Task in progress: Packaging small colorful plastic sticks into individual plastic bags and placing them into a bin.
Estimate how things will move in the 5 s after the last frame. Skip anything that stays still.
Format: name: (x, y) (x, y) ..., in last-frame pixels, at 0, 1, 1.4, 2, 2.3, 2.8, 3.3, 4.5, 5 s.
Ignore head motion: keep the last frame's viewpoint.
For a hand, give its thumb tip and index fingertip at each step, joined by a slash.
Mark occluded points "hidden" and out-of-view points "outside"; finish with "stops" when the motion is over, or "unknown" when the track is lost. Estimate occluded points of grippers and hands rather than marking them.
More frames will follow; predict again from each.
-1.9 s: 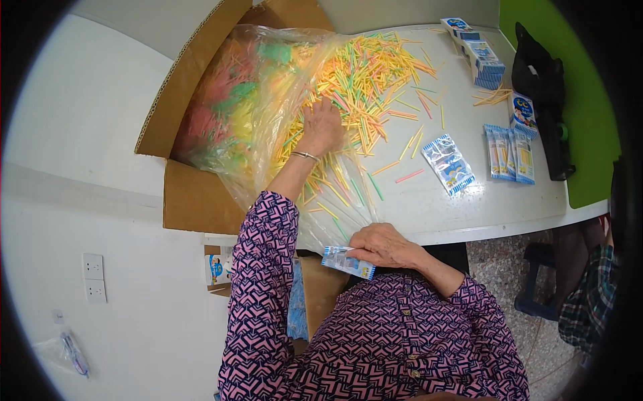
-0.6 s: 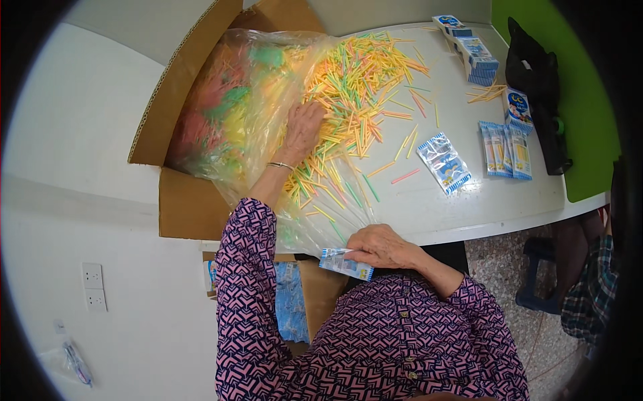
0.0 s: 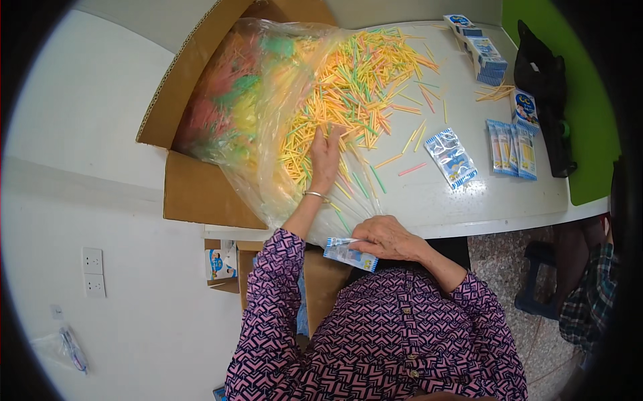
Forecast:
small blue and clear plastic bag: (350, 255) (351, 255) (372, 195) (382, 192) (382, 193) (388, 190) (389, 183) hidden hidden
bunch of colorful plastic sticks: hidden (339, 147) (325, 140) (344, 155) (350, 162) hidden hidden hidden hidden
left hand: (335, 128)/(337, 129) (347, 140)/(347, 141) (317, 126)/(324, 128) (333, 134)/(348, 139) (350, 153)/(360, 155) (378, 178)/(372, 154) (391, 175)/(387, 149) (507, 142)/(485, 138) (518, 152)/(512, 139)
right hand: (354, 248)/(362, 243) (356, 249)/(362, 243) (380, 194)/(380, 197) (389, 184)/(386, 192) (391, 187)/(384, 191) (394, 179)/(384, 171) (395, 188)/(389, 189) (527, 151)/(528, 142) (527, 162)/(530, 146)

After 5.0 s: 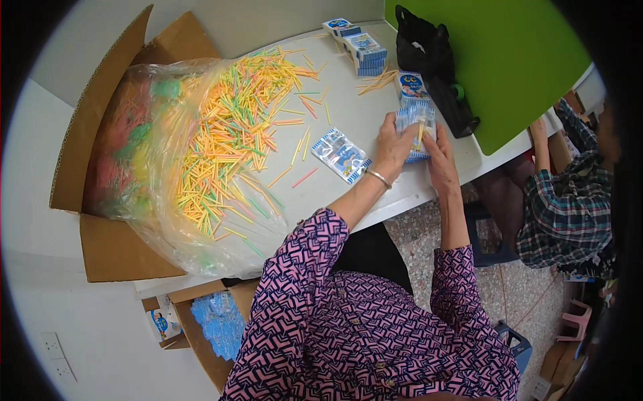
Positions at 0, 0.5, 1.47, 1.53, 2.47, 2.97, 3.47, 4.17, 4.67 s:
stack of filled blue bags: (416, 131) (401, 160) (191, 345) (207, 357) (239, 364) hidden hidden hidden hidden
small blue and clear plastic bag: hidden hidden hidden hidden hidden hidden (346, 148) (327, 174) (310, 202)
left hand: (412, 128)/(404, 119) (409, 190)/(380, 136) (211, 345)/(197, 338) (227, 356)/(214, 349) (247, 359)/(238, 363) (247, 349)/(245, 351) (227, 357)/(216, 364) (310, 164)/(295, 147) (292, 180)/(291, 180)
right hand: (423, 133)/(424, 118) (403, 187)/(407, 149) (401, 158)/(377, 127) (394, 155)/(370, 125) (363, 131)/(335, 111) (402, 145)/(384, 110) (351, 142)/(364, 133) (336, 166)/(338, 152) (308, 191)/(309, 189)

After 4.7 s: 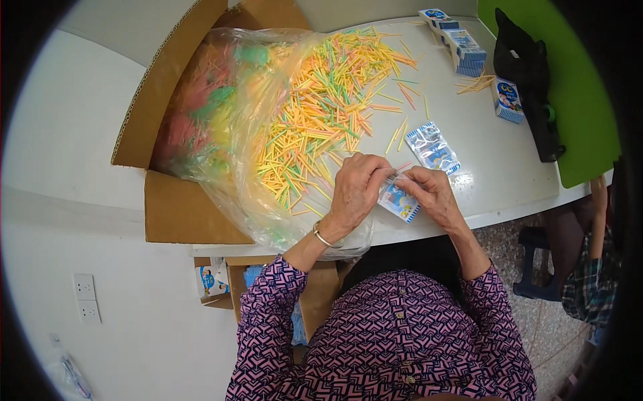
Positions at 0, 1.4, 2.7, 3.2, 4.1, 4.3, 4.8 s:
small blue and clear plastic bag: (400, 196) (393, 182) (361, 122) (335, 118) (324, 117) (328, 130) (347, 166)
bunch of colorful plastic sticks: hidden hidden (288, 112) (296, 135) (276, 130) (270, 129) (287, 126)
left hand: (388, 171)/(386, 170) (318, 125)/(315, 117) (295, 103)/(303, 109) (315, 124)/(321, 122) (273, 117)/(287, 113) (262, 112)/(282, 111) (274, 106)/(302, 103)
right hand: (400, 185)/(400, 183) (404, 173)/(405, 177) (371, 125)/(359, 129) (340, 122)/(328, 123) (331, 117)/(325, 112) (344, 118)/(338, 120) (355, 157)/(354, 160)

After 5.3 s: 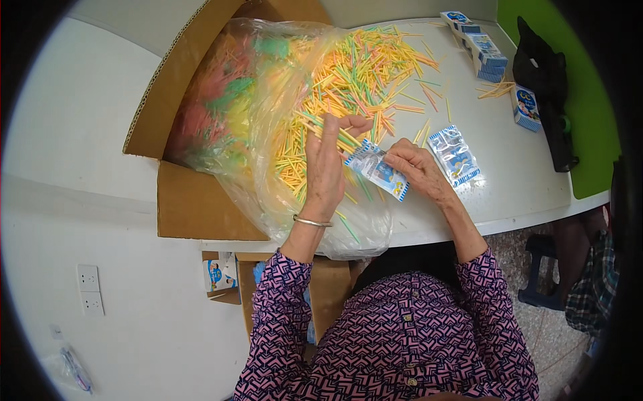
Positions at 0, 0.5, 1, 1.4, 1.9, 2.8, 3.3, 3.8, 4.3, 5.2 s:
small blue and clear plastic bag: (379, 170) (385, 176) (369, 170) (375, 176) (377, 157) (482, 141) (500, 149) stops
bunch of colorful plastic sticks: (330, 135) (348, 145) (353, 158) hidden hidden hidden hidden hidden hidden hidden
left hand: (329, 113)/(352, 118) (351, 130)/(372, 130) (318, 124)/(337, 123) (359, 149)/(368, 138) (372, 157)/(364, 132) (395, 166)/(385, 130) (404, 179)/(402, 160) (407, 154)/(403, 140) (399, 98)/(404, 85) (425, 139)/(425, 128)
right hand: (387, 161)/(385, 162) (391, 166)/(388, 169) (382, 163)/(375, 160) (380, 163)/(370, 160) (393, 154)/(380, 152) (489, 153)/(485, 150) (456, 154)/(463, 146) (462, 146)/(465, 145) (467, 151)/(469, 147) (447, 144)/(448, 134)

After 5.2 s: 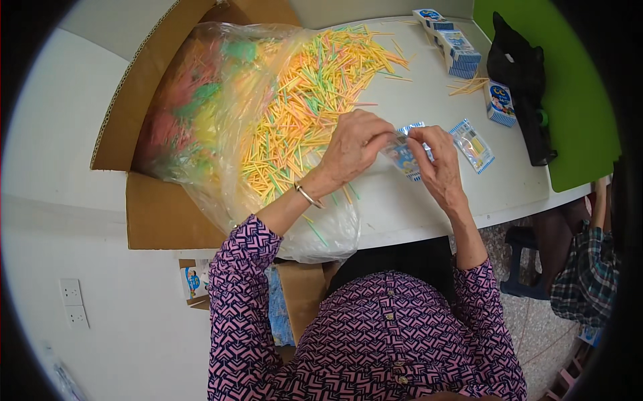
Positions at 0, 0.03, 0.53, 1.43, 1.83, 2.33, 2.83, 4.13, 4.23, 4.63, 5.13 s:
small blue and clear plastic bag: (405, 156) (405, 154) (395, 187) (395, 178) (392, 177) (365, 149) (300, 131) (325, 169) (328, 169) (329, 178) (322, 171)
bunch of colorful plastic sticks: hidden hidden hidden hidden hidden (263, 112) (273, 140) (281, 138) (284, 140) (293, 146) (296, 150)
left hand: (392, 140)/(391, 129) (389, 139)/(388, 130) (382, 169)/(377, 160) (337, 139)/(322, 120) (329, 122)/(324, 111) (270, 108)/(276, 102) (274, 127)/(280, 125) (271, 118)/(292, 123) (275, 121)/(298, 126) (293, 127)/(312, 133) (274, 130)/(290, 127)
right hand: (414, 144)/(415, 133) (412, 144)/(414, 133) (401, 173)/(403, 174) (401, 168)/(405, 168) (399, 168)/(404, 170) (377, 141)/(379, 152) (307, 130)/(292, 128) (334, 159)/(329, 166) (336, 159)/(329, 164) (332, 166)/(327, 168) (332, 162)/(325, 162)

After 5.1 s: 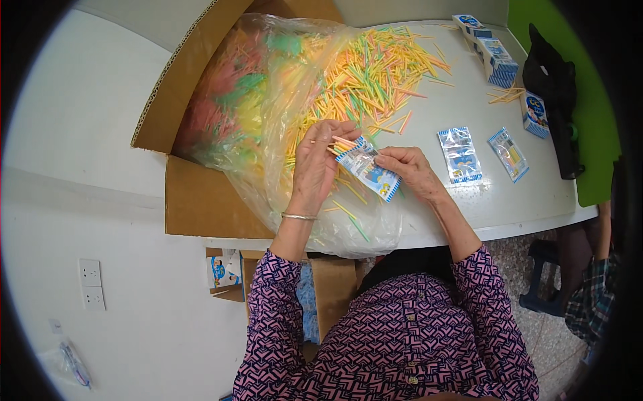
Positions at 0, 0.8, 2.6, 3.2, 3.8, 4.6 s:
small blue and clear plastic bag: (370, 168) (373, 168) (389, 169) (435, 155) (416, 166) (411, 186)
left hand: (325, 124)/(339, 122) (311, 122)/(311, 119) (387, 164)/(384, 140) (397, 151)/(395, 134) (348, 187)/(358, 174) (398, 159)/(401, 151)
right hand: (379, 160)/(370, 160) (383, 159)/(375, 158) (397, 175)/(388, 172) (440, 163)/(431, 161) (423, 175)/(414, 172) (419, 190)/(409, 188)

